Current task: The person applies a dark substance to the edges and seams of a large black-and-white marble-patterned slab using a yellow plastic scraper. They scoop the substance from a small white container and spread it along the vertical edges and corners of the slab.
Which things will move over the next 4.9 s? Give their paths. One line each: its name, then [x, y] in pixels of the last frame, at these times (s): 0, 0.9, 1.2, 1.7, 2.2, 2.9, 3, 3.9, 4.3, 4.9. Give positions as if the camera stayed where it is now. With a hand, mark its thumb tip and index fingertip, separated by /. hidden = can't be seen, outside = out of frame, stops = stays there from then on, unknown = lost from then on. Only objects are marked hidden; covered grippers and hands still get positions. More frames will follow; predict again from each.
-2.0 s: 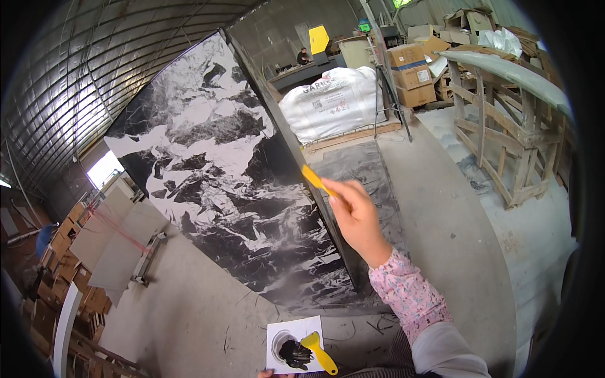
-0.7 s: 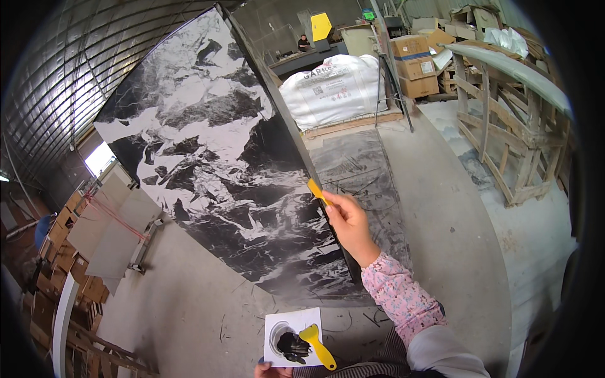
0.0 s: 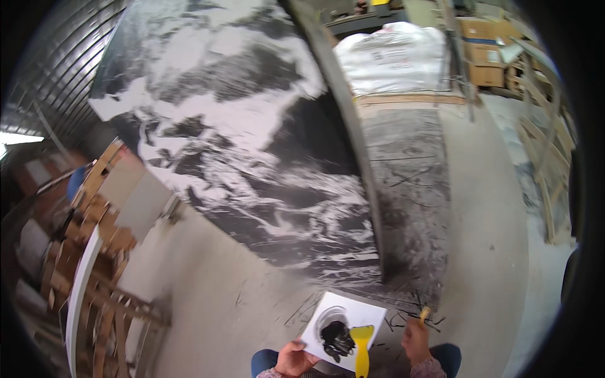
white square mixing board: [341, 332] [149, 344] [73, 267] [82, 220] [100, 160] [98, 186] [97, 189] [98, 189] [101, 182] [117, 187]
wide yellow plastic scraper: [362, 349] [174, 377] [75, 266] [77, 207] [104, 185] [91, 201] [88, 203] [78, 194] [80, 202] [115, 188]
narrow orange-yellow spatula: [423, 316] outside [74, 289] [73, 214] [105, 175] [83, 198] [80, 200] [65, 214] [69, 221] [97, 217]
left hand: [299, 347]/[314, 335] [115, 356]/[137, 342] [60, 307]/[77, 288] [64, 251]/[81, 238] [86, 186]/[97, 174] [94, 188]/[104, 179] [94, 188]/[104, 181] [98, 178]/[113, 178] [98, 175]/[113, 174] [105, 178]/[123, 179]
right hand: [408, 321]/[411, 327] outside [74, 314]/[76, 308] [72, 223]/[78, 199] [100, 190]/[101, 189] [81, 206]/[94, 202] [79, 206]/[91, 203] [68, 216]/[73, 195] [68, 226]/[76, 207] [104, 205]/[122, 199]

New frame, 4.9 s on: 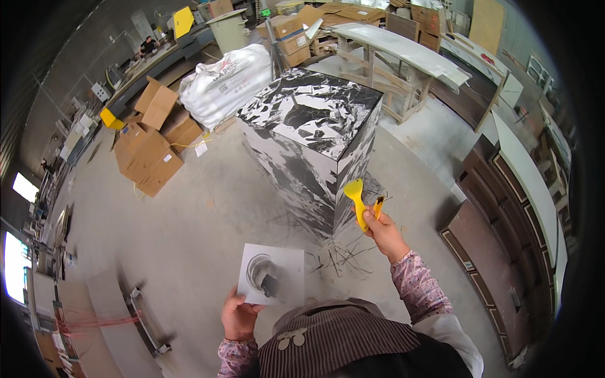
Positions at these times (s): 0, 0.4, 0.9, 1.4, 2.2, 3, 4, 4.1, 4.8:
white square mixing board: [271, 275] [269, 269] [273, 265] [275, 267] [271, 274] [281, 258] [269, 264] stops
wide yellow plastic scraper: [358, 201] [342, 192] [342, 190] [351, 212] [343, 224] [321, 264] [292, 285] stops
narrow orange-yellow spatula: [377, 208] [360, 198] [360, 195] [365, 216] [356, 225] [349, 257] [341, 186] [340, 182] [337, 186]
left hand: [240, 296]/[249, 278] [237, 288]/[247, 272] [242, 284]/[250, 269] [243, 284]/[252, 271] [242, 293]/[248, 278] [259, 281]/[265, 265] [241, 290]/[250, 273] stops
right hand: [362, 214]/[355, 209] [346, 200]/[345, 198] [346, 196]/[345, 195] [355, 218]/[355, 217] [349, 226]/[351, 225] [331, 270]/[334, 265] [343, 196]/[343, 194] [341, 192]/[341, 191] [338, 191]/[337, 191]

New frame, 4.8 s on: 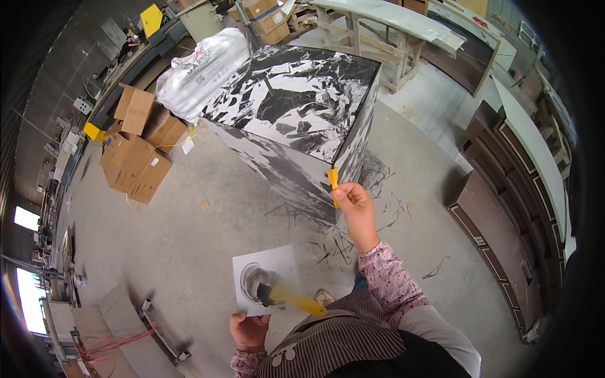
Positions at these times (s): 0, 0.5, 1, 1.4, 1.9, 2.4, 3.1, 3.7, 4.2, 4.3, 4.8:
white square mixing board: [267, 281] [263, 285] [258, 294] [261, 296] [278, 278] [278, 277] [316, 291] [319, 274] [310, 263] stops
wide yellow plastic scraper: [296, 300] [292, 304] [289, 314] [292, 315] [307, 288] [305, 285] [351, 257] [337, 254] [334, 202] [330, 200] [331, 194]
narrow orange-yellow spatula: [334, 184] [335, 205] [336, 216] [340, 226] [332, 291] [334, 274] [367, 254] [348, 249] [347, 205] [343, 203] [342, 197]
left hand: [240, 314]/[247, 292] [237, 318]/[244, 297] [234, 326]/[240, 303] [238, 328]/[244, 305] [266, 312]/[266, 292] [275, 312]/[271, 292] [316, 311]/[311, 298] [308, 291]/[310, 279] [300, 281]/[300, 271] stops
right hand: [336, 191]/[335, 191] [336, 208]/[337, 209] [337, 217]/[338, 220] [341, 232]/[342, 235] [321, 301]/[324, 294] [322, 286]/[323, 285] [362, 262]/[361, 264] [342, 254]/[340, 252] [340, 210]/[339, 206] [337, 208]/[336, 204] [337, 202]/[336, 198]

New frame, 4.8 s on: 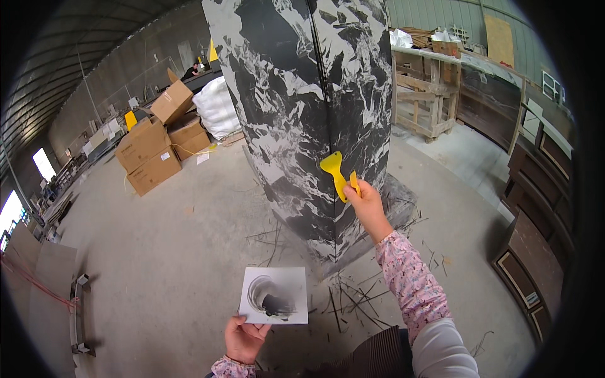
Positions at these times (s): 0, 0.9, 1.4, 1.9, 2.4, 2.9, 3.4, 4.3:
white square mixing board: [274, 296] [275, 297] [272, 300] [271, 302] [287, 300] [286, 306] [284, 308] [281, 298]
wide yellow plastic scraper: [337, 174] [345, 221] [343, 241] [352, 257] [310, 309] [344, 271] [346, 266] [307, 310]
narrow orange-yellow spatula: [354, 183] [359, 226] [359, 244] [364, 259] [332, 300] [358, 271] [356, 265] [327, 275]
left hand: [242, 317]/[252, 302] [243, 316]/[253, 302] [241, 319]/[251, 304] [240, 320]/[251, 306] [263, 324]/[269, 304] [263, 322]/[268, 308] [260, 325]/[266, 311] [252, 313]/[264, 301]
right hand: [345, 188]/[344, 186] [352, 229]/[353, 228] [352, 247]/[353, 244] [359, 264]/[361, 265] [325, 308]/[327, 311] [351, 278]/[352, 280] [352, 269]/[354, 271] [338, 281]/[338, 279]

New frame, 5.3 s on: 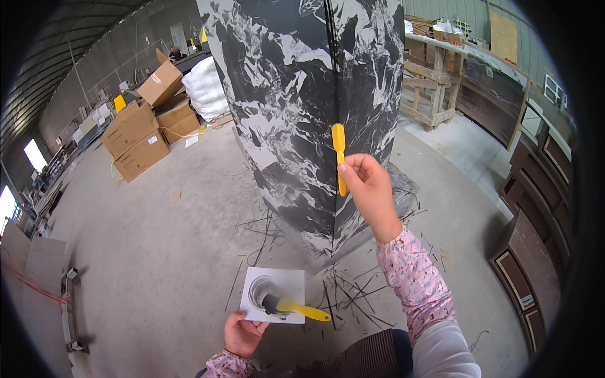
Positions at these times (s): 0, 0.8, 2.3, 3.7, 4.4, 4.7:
narrow orange-yellow spatula: [339, 156] [338, 133] [337, 154] [333, 233] [333, 250] [332, 257]
right hand: [340, 168]/[340, 165] [339, 146]/[337, 143] [337, 163]/[342, 164] [334, 238]/[336, 241] [333, 253]/[335, 255] [332, 259]/[333, 261]

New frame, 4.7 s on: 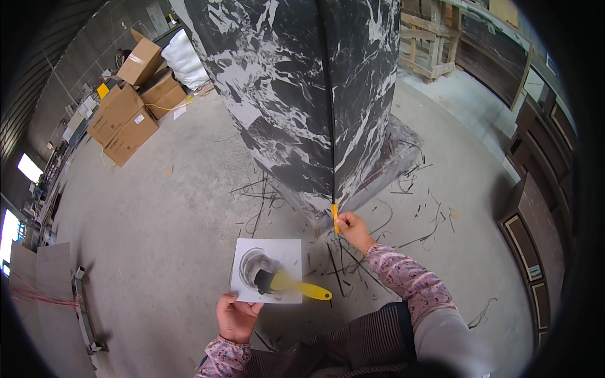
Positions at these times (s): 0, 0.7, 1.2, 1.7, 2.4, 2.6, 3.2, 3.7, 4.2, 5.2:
white square mixing board: [267, 271] [268, 270] [268, 269] [269, 271] [268, 271] [268, 272] [262, 276] [241, 256] [225, 262] [7, 234]
wide yellow plastic scraper: [300, 286] [300, 286] [300, 286] [300, 287] [299, 288] [300, 290] [293, 291] [276, 267] [258, 272] hidden
narrow orange-yellow spatula: [336, 217] [337, 231] [334, 208] [334, 203] [332, 209] [332, 215] [336, 230] [318, 240] [280, 218] hidden
right hand: [336, 220]/[337, 222] [339, 234]/[340, 233] [336, 215]/[336, 214] [336, 210]/[337, 210] [333, 214]/[335, 215] [332, 218]/[335, 219] [336, 233]/[337, 233] [318, 254]/[320, 254] [279, 291]/[262, 266] unknown

